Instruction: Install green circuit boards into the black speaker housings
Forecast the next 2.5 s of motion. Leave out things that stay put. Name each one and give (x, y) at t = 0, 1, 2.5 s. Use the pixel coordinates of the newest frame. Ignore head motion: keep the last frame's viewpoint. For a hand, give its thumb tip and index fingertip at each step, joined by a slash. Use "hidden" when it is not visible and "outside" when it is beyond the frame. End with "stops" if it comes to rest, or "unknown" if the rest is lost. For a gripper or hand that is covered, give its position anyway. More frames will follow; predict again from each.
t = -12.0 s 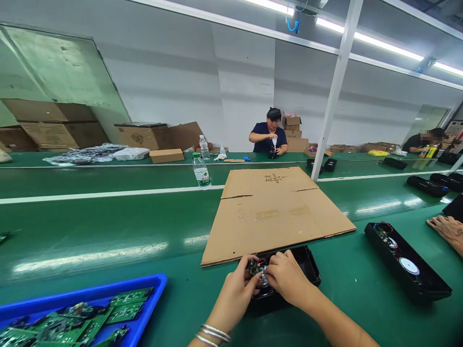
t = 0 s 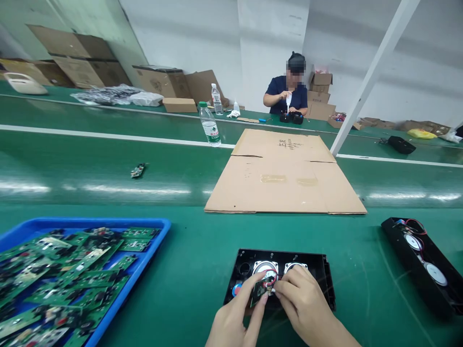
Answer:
left hand: (271, 297)/(270, 274) (264, 297)/(285, 287) (265, 281)/(265, 260)

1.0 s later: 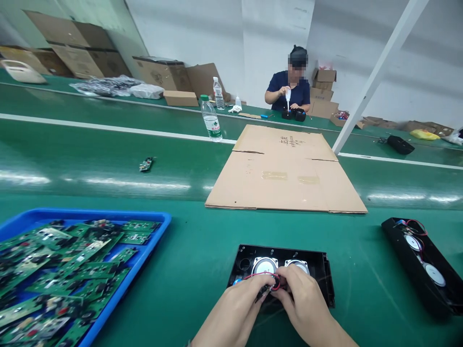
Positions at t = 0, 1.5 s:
green circuit board: (265, 287) (262, 276)
left hand: (264, 293)/(285, 284) (265, 277)/(265, 256)
right hand: (278, 285)/(272, 284) (282, 286)/(279, 292)

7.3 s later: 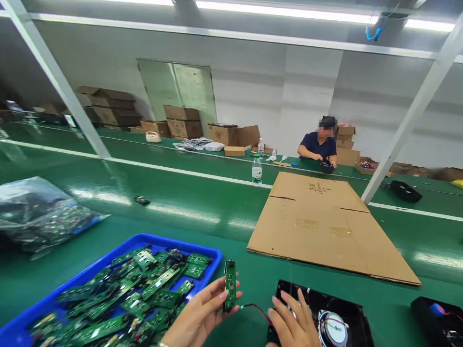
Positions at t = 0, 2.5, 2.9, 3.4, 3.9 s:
green circuit board: (230, 285) hidden (292, 317) (298, 313) (298, 313)

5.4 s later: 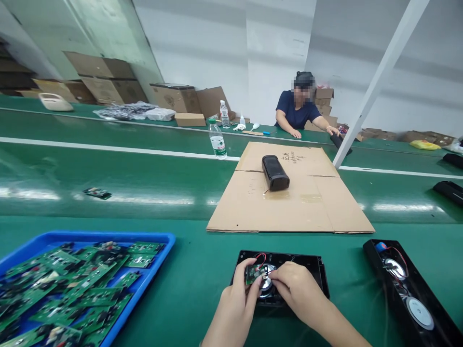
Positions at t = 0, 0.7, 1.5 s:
left hand: (259, 275)/(259, 263) (262, 277)/(266, 264) (264, 281)/(270, 274)
right hand: (273, 280)/(267, 285) (273, 278)/(273, 293) (274, 284)/(271, 275)

